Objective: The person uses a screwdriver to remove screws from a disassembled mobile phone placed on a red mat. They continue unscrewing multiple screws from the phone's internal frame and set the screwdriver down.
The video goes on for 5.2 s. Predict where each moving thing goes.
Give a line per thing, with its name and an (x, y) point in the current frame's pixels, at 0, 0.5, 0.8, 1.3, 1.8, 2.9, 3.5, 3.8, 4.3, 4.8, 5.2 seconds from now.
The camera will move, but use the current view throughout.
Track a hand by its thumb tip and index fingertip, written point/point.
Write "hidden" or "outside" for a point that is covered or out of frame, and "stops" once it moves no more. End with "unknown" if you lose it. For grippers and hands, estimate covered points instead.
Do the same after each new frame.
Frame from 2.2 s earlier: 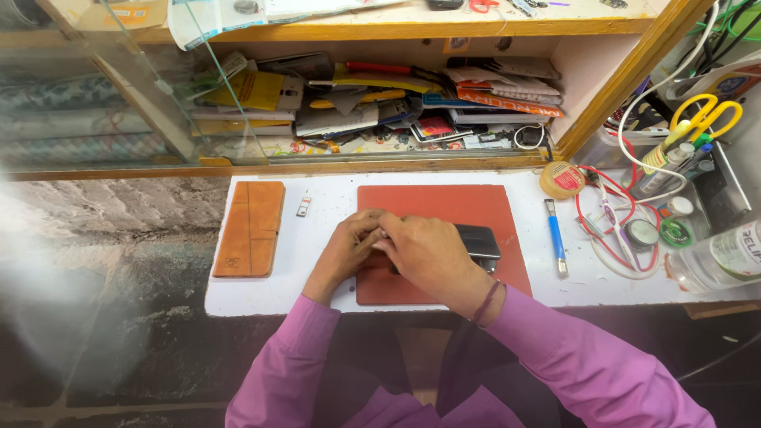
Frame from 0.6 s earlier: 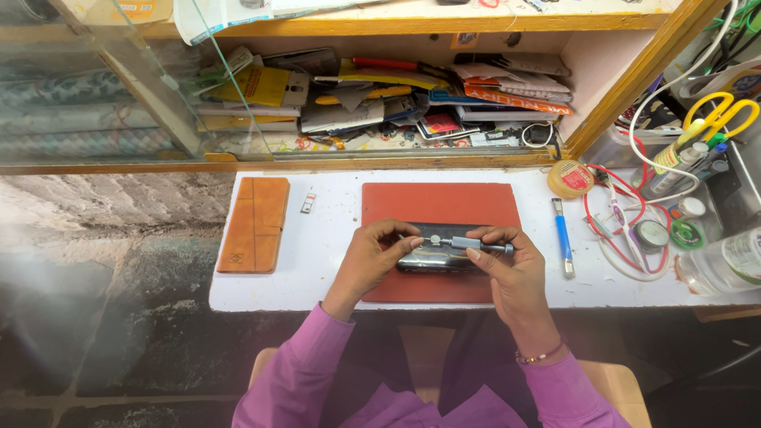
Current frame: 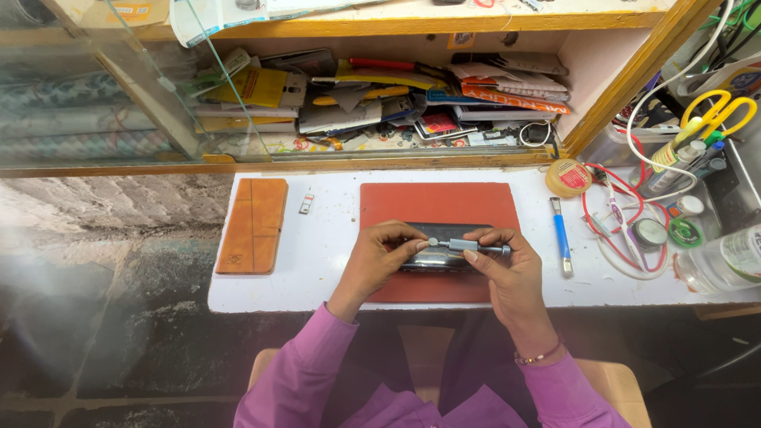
grey precision screwdriver: (466, 245) (489, 242) (500, 248) (499, 259) (503, 259) (516, 265) (513, 238) (469, 225) (442, 234) (429, 236) (423, 236)
black phone back cover: (446, 247) (446, 246) (448, 239) (452, 226) (450, 233) (447, 251) (456, 279) (455, 285) stops
left hand: (424, 245)/(425, 241) (411, 279)/(409, 233) (409, 260)/(404, 229) (408, 226)/(402, 218) (409, 239)/(402, 226) (412, 277)/(413, 212) (401, 287)/(411, 264) (411, 297)/(406, 277) (413, 299)/(409, 283) stops
right hand: (471, 256)/(484, 242) (500, 247)/(508, 238) (511, 248)/(519, 240) (498, 261)/(509, 248) (509, 259)/(520, 247) (523, 268)/(536, 256) (508, 243)/(520, 226) (465, 233)/(469, 214) (434, 241)/(438, 221) (424, 241)/(428, 223) (421, 243)/(417, 220)

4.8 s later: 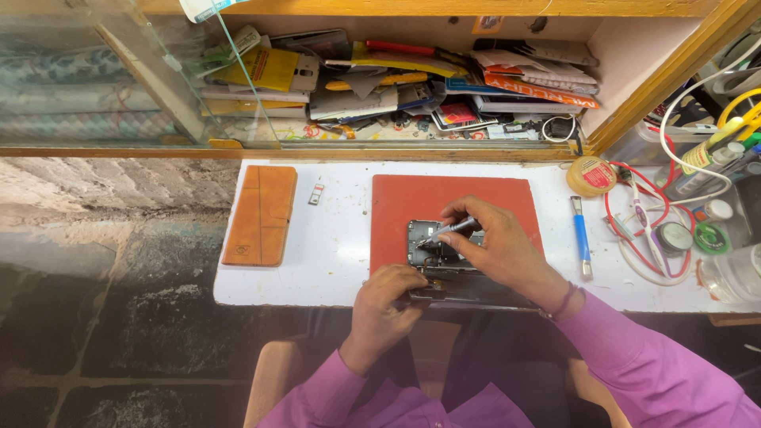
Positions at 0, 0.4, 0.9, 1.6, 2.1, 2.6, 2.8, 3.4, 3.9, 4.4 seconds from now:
grey precision screwdriver: (448, 233) (443, 234) (439, 232) (436, 229) (411, 233) (409, 234) (411, 230) stops
right hand: (443, 238)/(447, 219) (440, 241)/(437, 217) (435, 240)/(429, 216) (432, 240)/(427, 217) (403, 231)/(415, 223) (404, 224)/(413, 214) (396, 240)/(402, 212) (408, 235)/(401, 215) (408, 233)/(405, 220) (405, 231)/(415, 206)

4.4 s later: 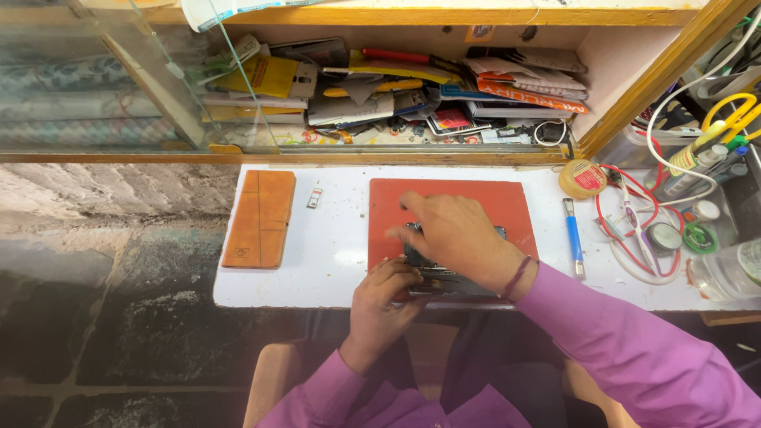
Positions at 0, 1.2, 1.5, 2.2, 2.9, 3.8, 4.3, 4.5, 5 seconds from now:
grey precision screwdriver: (414, 229) (416, 237) (420, 237) (458, 236) (442, 234) (414, 238) stops
right hand: (405, 233)/(415, 209) (412, 249)/(402, 234) (420, 245)/(412, 229) (456, 247)/(456, 231) (441, 244)/(439, 225) (420, 243)/(409, 232) (399, 245)/(406, 214) (406, 239)/(398, 223) (406, 244)/(414, 214)

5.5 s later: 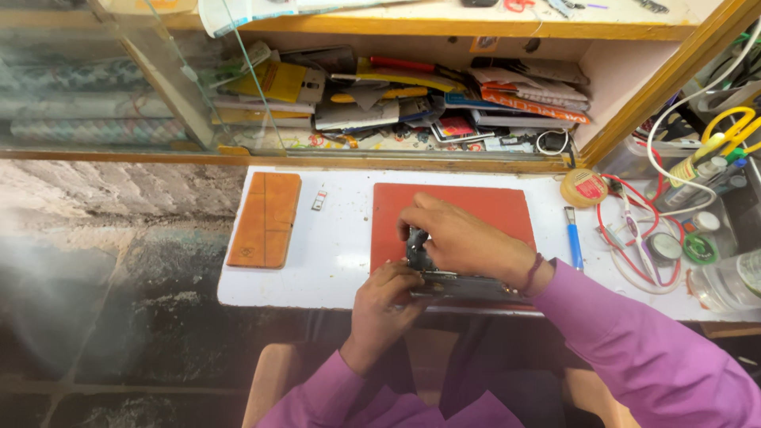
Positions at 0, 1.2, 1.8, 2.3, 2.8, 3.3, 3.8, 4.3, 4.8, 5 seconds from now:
grey precision screwdriver: (417, 238) (446, 242) (483, 234) (465, 239) (465, 240) (461, 237) (454, 243) (458, 239) (475, 219) (473, 219)
left hand: (428, 298)/(419, 282) (424, 302)/(421, 284) (429, 300)/(423, 275) (432, 298)/(427, 257) (430, 300)/(429, 256) (434, 299)/(425, 261) (430, 300)/(424, 257) (431, 299)/(425, 262) (429, 299)/(421, 269) (426, 301)/(420, 268)
right hand: (412, 249)/(402, 236) (447, 252)/(441, 237) (488, 239)/(488, 226) (475, 241)/(471, 233) (469, 241)/(466, 235) (466, 229)/(464, 230) (448, 239)/(453, 240) (455, 237)/(458, 232) (475, 228)/(478, 208) (472, 227)/(476, 208)

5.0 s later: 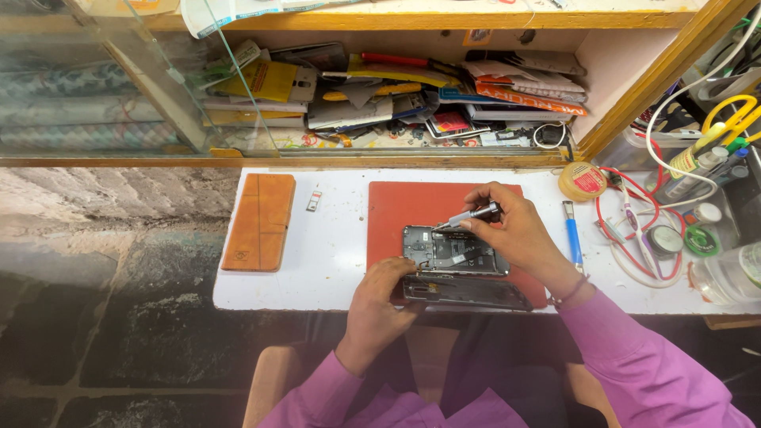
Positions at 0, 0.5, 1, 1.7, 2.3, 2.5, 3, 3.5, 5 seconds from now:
grey precision screwdriver: (467, 216) (457, 215) (432, 210) (437, 215) (435, 212) (433, 210) (434, 211) (438, 208) (465, 218)
right hand: (466, 225)/(470, 206) (450, 222)/(457, 202) (412, 216)/(426, 197) (427, 200)/(434, 195) (422, 207)/(424, 196) (428, 220)/(420, 204) (426, 205)/(443, 196) (424, 218)/(418, 204) (468, 222)/(468, 215)

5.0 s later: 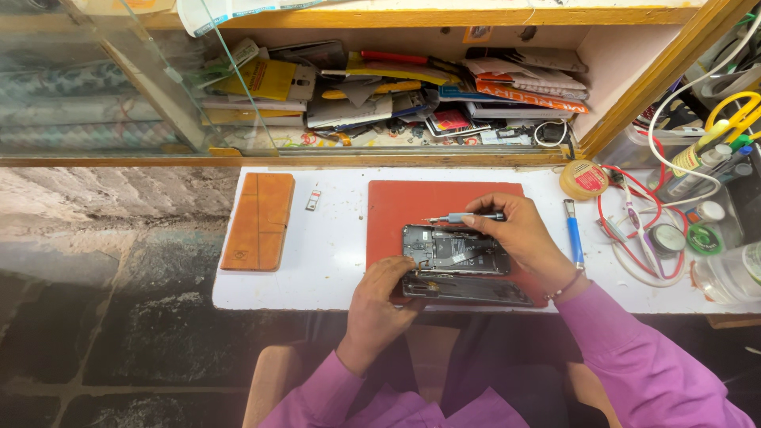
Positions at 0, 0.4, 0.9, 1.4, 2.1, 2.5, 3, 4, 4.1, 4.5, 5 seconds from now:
grey precision screwdriver: (465, 218) (468, 210) (434, 214) (423, 214) (412, 207) (405, 209) stops
right hand: (468, 221)/(468, 214) (466, 218)/(467, 204) (431, 221)/(433, 209) (423, 218)/(424, 204) (407, 214)/(406, 201) (408, 218)/(402, 209) (404, 213)/(405, 201) (388, 201)/(403, 195) (387, 207)/(393, 193) (394, 209)/(387, 195) (398, 197)/(407, 192)

